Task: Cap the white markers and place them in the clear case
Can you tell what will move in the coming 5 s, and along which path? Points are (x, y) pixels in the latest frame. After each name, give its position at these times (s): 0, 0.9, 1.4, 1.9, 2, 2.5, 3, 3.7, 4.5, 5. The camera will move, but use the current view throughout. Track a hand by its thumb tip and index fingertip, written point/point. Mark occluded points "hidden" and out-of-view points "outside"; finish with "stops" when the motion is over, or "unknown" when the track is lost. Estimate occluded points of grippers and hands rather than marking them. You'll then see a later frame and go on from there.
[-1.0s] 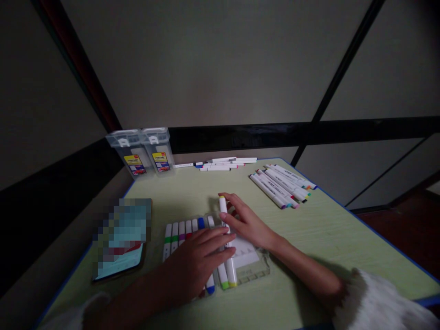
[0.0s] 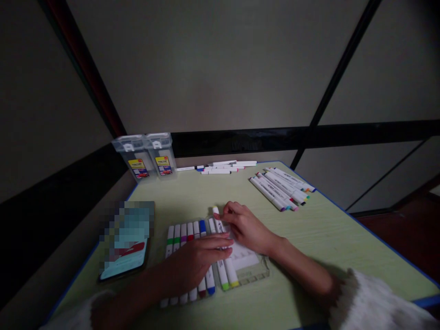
white marker with yellow ends: (225, 247) (221, 233) (223, 231) (265, 179) (270, 183) (274, 187) stops
white marker with thin dark ring: hidden hidden hidden hidden hidden hidden hidden hidden (223, 192) (224, 207)
left hand: (215, 254)/(237, 253) (212, 236)/(212, 244) (212, 237)/(211, 246) (213, 237)/(210, 246) (213, 237)/(211, 246) (212, 237)/(210, 247) (213, 237)/(212, 246) (213, 240)/(213, 245) (209, 224)/(208, 224) (200, 205)/(199, 229)
right hand: (226, 223)/(212, 218) (217, 226)/(227, 227) (218, 230)/(228, 233) (266, 186)/(271, 189) (273, 186)/(278, 189) (276, 190)/(281, 192) (266, 181)/(267, 183) (221, 175)/(220, 173) (233, 187)/(239, 196) (232, 193)/(241, 206)

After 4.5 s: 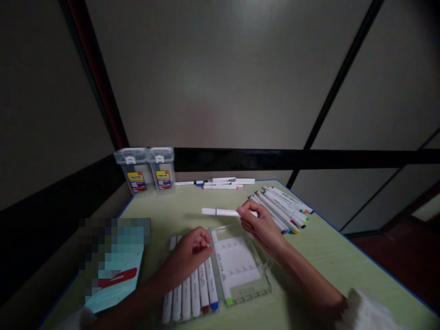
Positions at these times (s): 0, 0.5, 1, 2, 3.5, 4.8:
white marker with thin dark ring: (228, 213) (228, 230) (222, 234) stops
left hand: (211, 248)/(210, 248) (204, 226)/(201, 254) (199, 226)/(193, 256) (199, 225)/(194, 253) (199, 224)/(192, 254) (202, 227)/(197, 256)
right hand: (238, 208)/(244, 217) (237, 214)/(246, 229) (247, 210)/(235, 231) (237, 217)/(236, 227) (240, 216)/(238, 229) (240, 215)/(236, 228)

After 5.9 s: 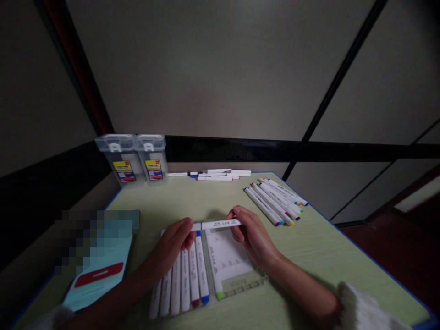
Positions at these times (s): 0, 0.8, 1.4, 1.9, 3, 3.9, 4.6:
left hand: (196, 221)/(191, 242) (197, 225)/(195, 237) (197, 227)/(197, 238) (199, 226)/(197, 236) (195, 220)/(184, 251) (196, 224)/(192, 238) (190, 218)/(184, 251)
right hand: (233, 208)/(228, 221) (232, 209)/(229, 221) (234, 210)/(240, 219) (233, 211)/(239, 220) (232, 210)/(232, 221) (229, 209)/(222, 219) (228, 213)/(225, 222)

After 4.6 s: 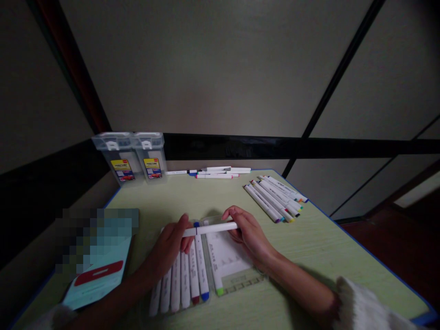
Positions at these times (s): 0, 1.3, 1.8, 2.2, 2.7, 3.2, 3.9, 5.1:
left hand: (189, 215)/(184, 249) (198, 228)/(196, 232) (199, 223)/(202, 237) (198, 222)/(202, 231) (199, 222)/(198, 238) (198, 224)/(196, 239) (198, 224)/(204, 230) (199, 225)/(203, 228)
right hand: (228, 211)/(224, 219) (230, 212)/(228, 216) (227, 214)/(226, 217) (225, 213)/(228, 217) (220, 219)/(222, 220) (224, 213)/(217, 224) stops

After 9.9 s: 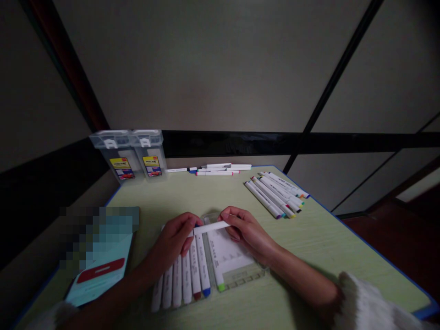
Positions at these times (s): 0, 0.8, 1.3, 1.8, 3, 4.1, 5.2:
right hand: (221, 214)/(222, 223) (221, 213)/(218, 223) (220, 214)/(218, 224) (221, 215)/(220, 223) (220, 215)/(221, 223) (226, 206)/(224, 219) (221, 216)/(225, 215)

